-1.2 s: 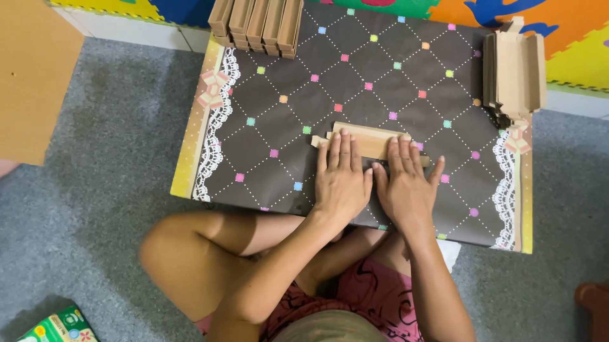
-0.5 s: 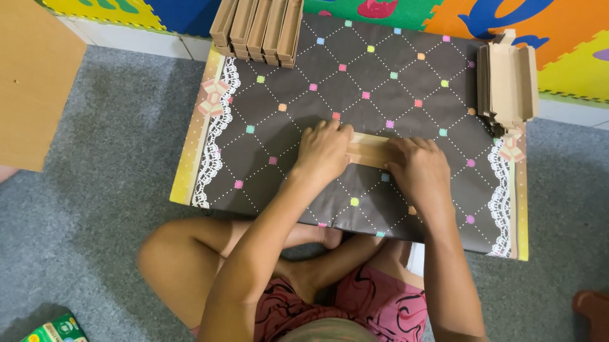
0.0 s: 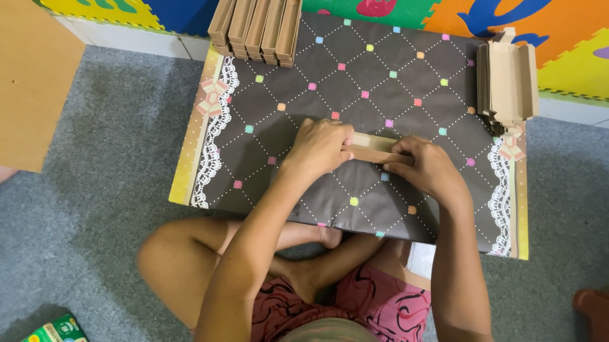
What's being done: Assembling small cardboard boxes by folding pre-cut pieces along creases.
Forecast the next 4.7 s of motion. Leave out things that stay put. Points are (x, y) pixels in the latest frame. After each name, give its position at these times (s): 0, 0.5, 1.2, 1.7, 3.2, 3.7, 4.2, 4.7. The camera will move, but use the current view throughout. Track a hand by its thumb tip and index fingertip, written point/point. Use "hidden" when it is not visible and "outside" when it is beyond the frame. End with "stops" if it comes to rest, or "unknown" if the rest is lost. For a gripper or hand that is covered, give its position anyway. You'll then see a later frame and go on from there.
brown pre-cut cardboard box piece: (373, 149) (375, 136) (368, 138) (370, 138) (368, 150) (367, 155) (365, 155) (369, 161)
left hand: (347, 153)/(343, 150) (349, 136)/(353, 115) (365, 168)/(360, 138) (369, 169)/(359, 138) (334, 158)/(337, 147) (339, 156)/(340, 149) (357, 172)/(359, 166) (349, 159)/(360, 147)
right hand: (389, 169)/(392, 159) (390, 145)/(403, 119) (372, 166)/(377, 142) (373, 166)/(380, 139) (398, 161)/(400, 154) (389, 166)/(395, 158) (375, 175)/(365, 168) (383, 173)/(397, 138)

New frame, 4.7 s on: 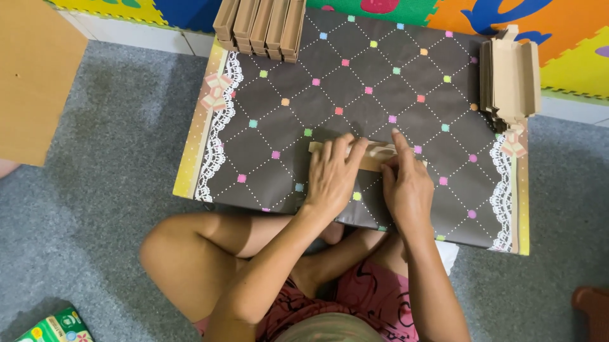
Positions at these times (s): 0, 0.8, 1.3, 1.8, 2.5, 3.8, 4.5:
left hand: (352, 155)/(363, 143) (358, 161)/(363, 147) (363, 176)/(361, 146) (365, 176)/(356, 144) (352, 167)/(349, 143) (355, 152)/(354, 152) (355, 153)/(353, 153)
right hand: (386, 169)/(399, 135) (373, 162)/(365, 145) (369, 171)/(383, 146) (369, 170)/(385, 145) (376, 165)/(375, 152) (372, 148)/(373, 142) (370, 161)/(371, 151)

